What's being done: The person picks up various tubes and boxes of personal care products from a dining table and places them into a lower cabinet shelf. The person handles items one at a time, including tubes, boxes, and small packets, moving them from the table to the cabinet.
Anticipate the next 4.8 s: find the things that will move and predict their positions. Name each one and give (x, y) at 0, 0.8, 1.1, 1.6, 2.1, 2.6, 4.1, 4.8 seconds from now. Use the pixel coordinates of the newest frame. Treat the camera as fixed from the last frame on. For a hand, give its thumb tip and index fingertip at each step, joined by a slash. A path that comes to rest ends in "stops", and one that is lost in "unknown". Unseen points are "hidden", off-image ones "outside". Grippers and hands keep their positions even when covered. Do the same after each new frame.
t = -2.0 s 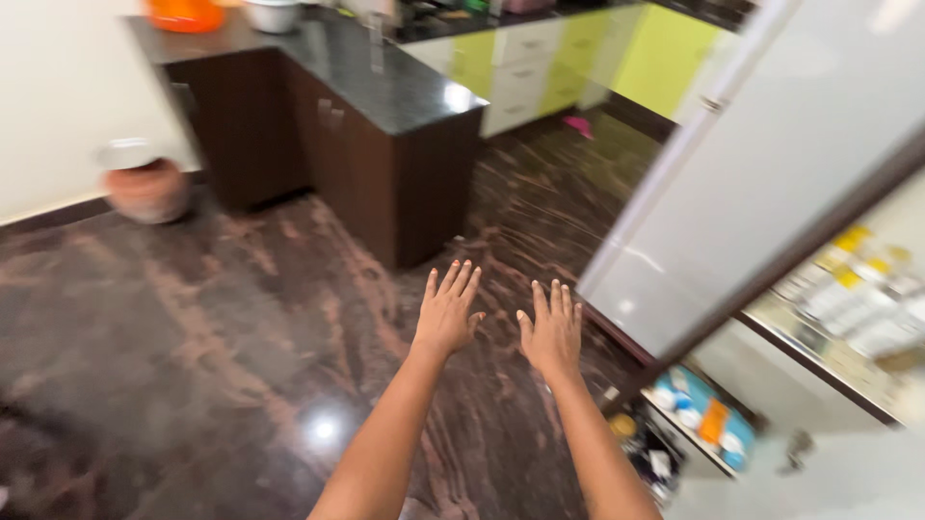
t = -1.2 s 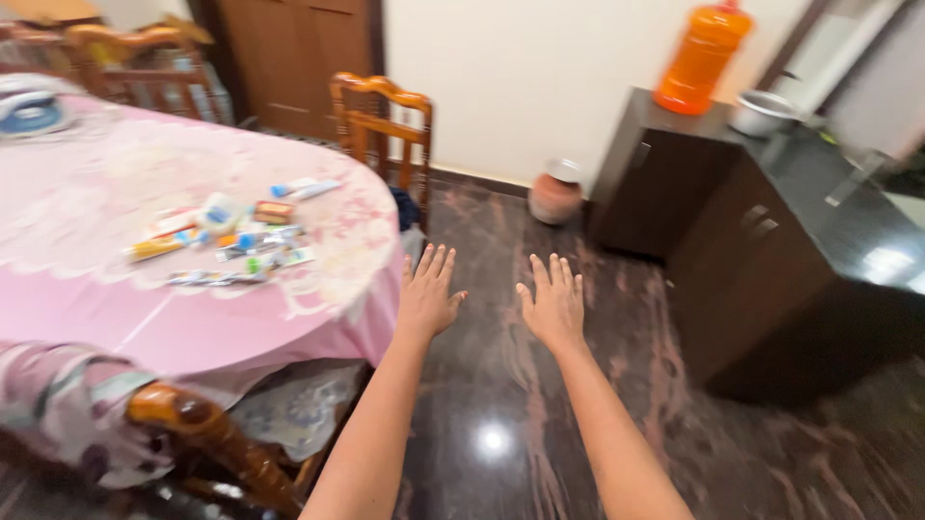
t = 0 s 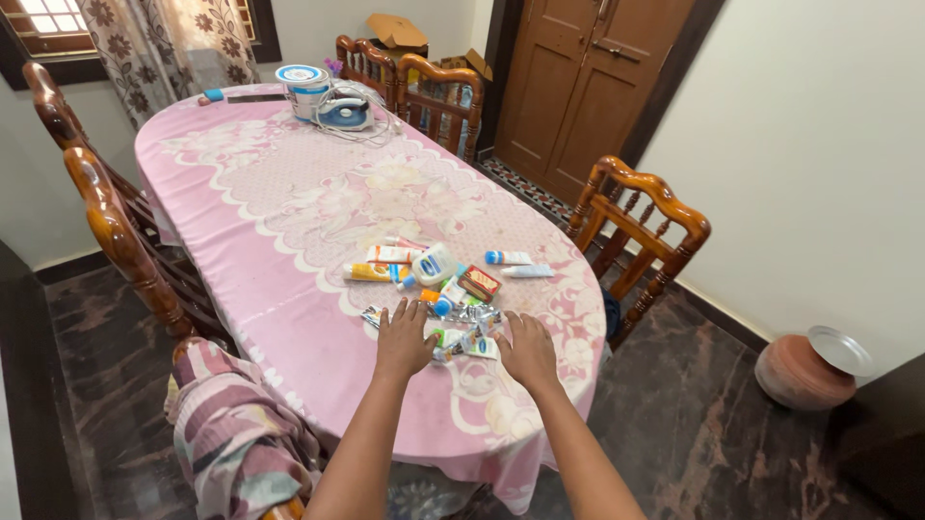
white tube with blue cap: (451, 295) (451, 295) (448, 302) (449, 304) (497, 315) (624, 419) hidden hidden
left hand: (436, 336)/(421, 302) (428, 309)/(417, 298) (438, 305)/(428, 298) (446, 312)/(438, 312) (490, 334)/(488, 325) (604, 438)/(604, 420) unknown
right hand: (496, 335)/(509, 311) (459, 319)/(461, 317) (453, 317)/(456, 316) (452, 318)/(452, 316) (497, 337)/(505, 328) (612, 447)/(629, 437) unknown

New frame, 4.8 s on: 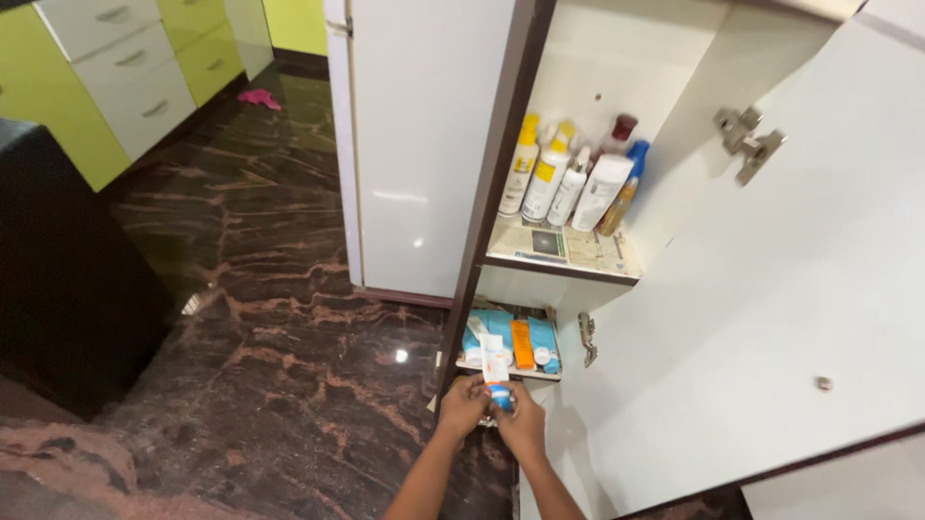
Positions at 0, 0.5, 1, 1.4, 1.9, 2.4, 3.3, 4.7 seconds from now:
white tube with blue cap: (496, 373) (509, 334) (507, 330) (505, 338) (505, 338) (505, 338) hidden hidden
left hand: (489, 393)/(486, 378) (499, 355)/(488, 337) (503, 352)/(495, 322) (505, 349)/(503, 313) (495, 365)/(489, 313) (247, 469)/(191, 397) unknown
right hand: (493, 404)/(501, 386) (512, 348)/(517, 336) (512, 350)/(519, 326) (516, 354)/(527, 328) (517, 368)/(530, 331) (323, 424)/(328, 362) unknown

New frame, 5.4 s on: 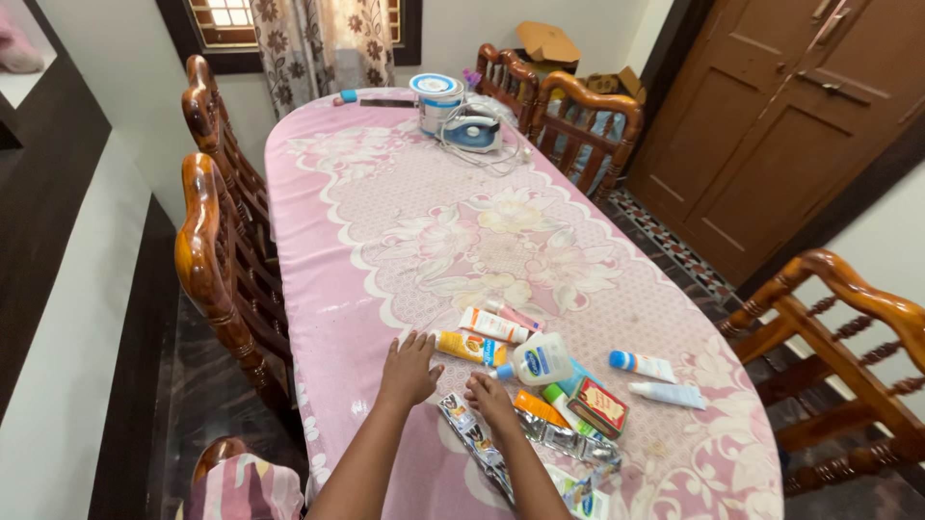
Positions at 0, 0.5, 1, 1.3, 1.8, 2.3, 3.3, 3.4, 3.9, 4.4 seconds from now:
orange Everyuth scrub tube: (468, 347) (477, 350) (456, 359) (455, 350) (503, 371) (662, 507) hidden hidden hidden hidden
left hand: (440, 368)/(431, 334) (452, 361)/(452, 329) (447, 369)/(432, 364) (450, 378)/(443, 371) (497, 401)/(485, 390) outside/(628, 508) unknown
right hand: (471, 380)/(471, 375) (467, 375)/(469, 368) (461, 379)/(465, 369) (453, 382)/(453, 366) (500, 408)/(509, 384) outside unknown

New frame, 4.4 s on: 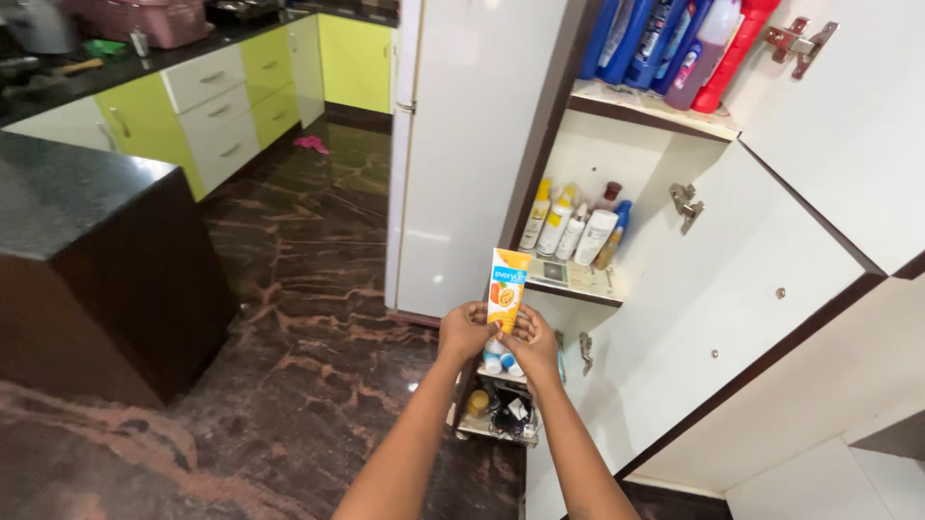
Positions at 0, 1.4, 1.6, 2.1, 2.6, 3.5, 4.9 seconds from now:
orange Everyuth scrub tube: (506, 290) (603, 235) (602, 235) (603, 235) (610, 235) (610, 235) hidden
left hand: (498, 326)/(490, 311) (541, 260)/(519, 238) (542, 260)/(518, 239) (541, 261)/(518, 239) (544, 280)/(532, 244) (366, 308)/(328, 269) unknown
right hand: (497, 335)/(515, 305) (583, 255)/(609, 242) (582, 259)/(605, 245) (580, 261)/(605, 250) (561, 278)/(591, 258) (403, 307)/(415, 266) unknown

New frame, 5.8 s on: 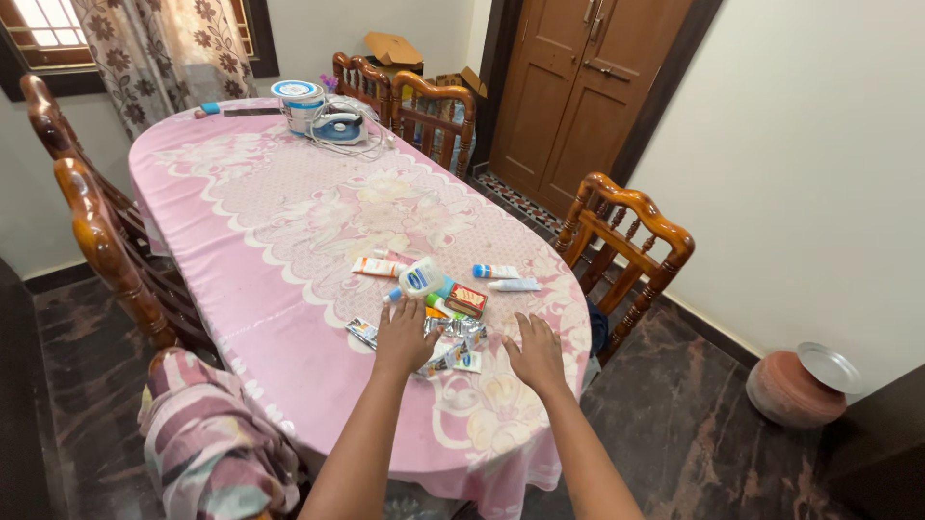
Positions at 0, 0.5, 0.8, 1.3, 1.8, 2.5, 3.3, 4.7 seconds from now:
red and cream soap box: (465, 300) (465, 300) (465, 300) (467, 308) (469, 304) (522, 306) outside hidden
left hand: (440, 327)/(418, 296) (444, 327)/(433, 307) (448, 326)/(440, 311) (452, 315)/(445, 299) (455, 315)/(448, 302) (502, 310)/(500, 297) (745, 511)/(748, 497) unknown
right hand: (505, 340)/(520, 313) (498, 340)/(509, 327) (489, 335)/(495, 330) (486, 327)/(492, 325) (480, 323)/(487, 317) (534, 331)/(537, 312) outside unknown

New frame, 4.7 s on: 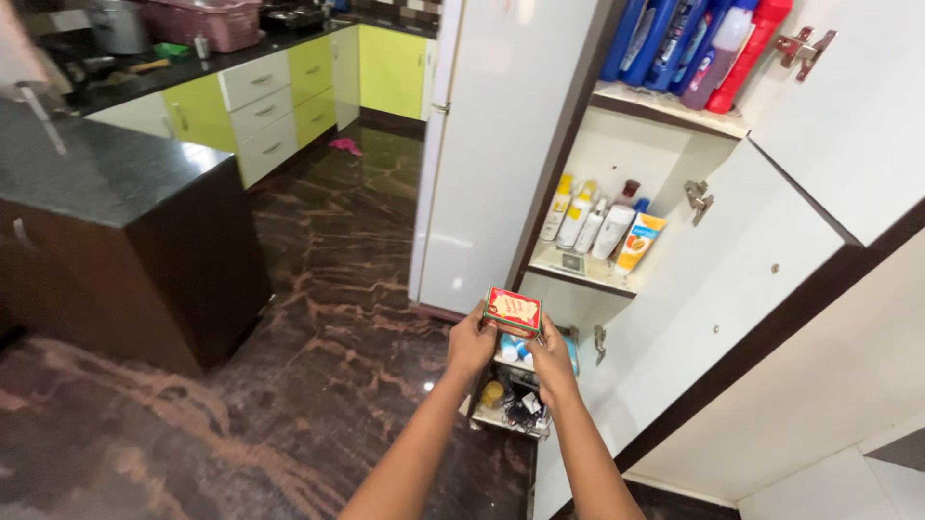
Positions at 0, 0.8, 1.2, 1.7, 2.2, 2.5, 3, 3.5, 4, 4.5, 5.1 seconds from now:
red and cream soap box: (513, 312) (558, 266) (550, 250) (544, 233) (546, 232) (547, 234) (547, 234) hidden hidden hidden hidden
left hand: (492, 325)/(483, 300) (544, 286)/(533, 257) (542, 268)/(526, 240) (542, 253)/(535, 229) (546, 252)/(538, 229) (543, 248)/(541, 219) (442, 253)/(422, 214) (198, 384)/(131, 352) outside unknown
right hand: (526, 345)/(539, 309) (570, 288)/(576, 266) (561, 270)/(569, 255) (553, 252)/(560, 238) (549, 255)/(560, 232) (543, 255)/(555, 224) (445, 253)/(454, 220) (229, 356)/(223, 308) outside outside unknown

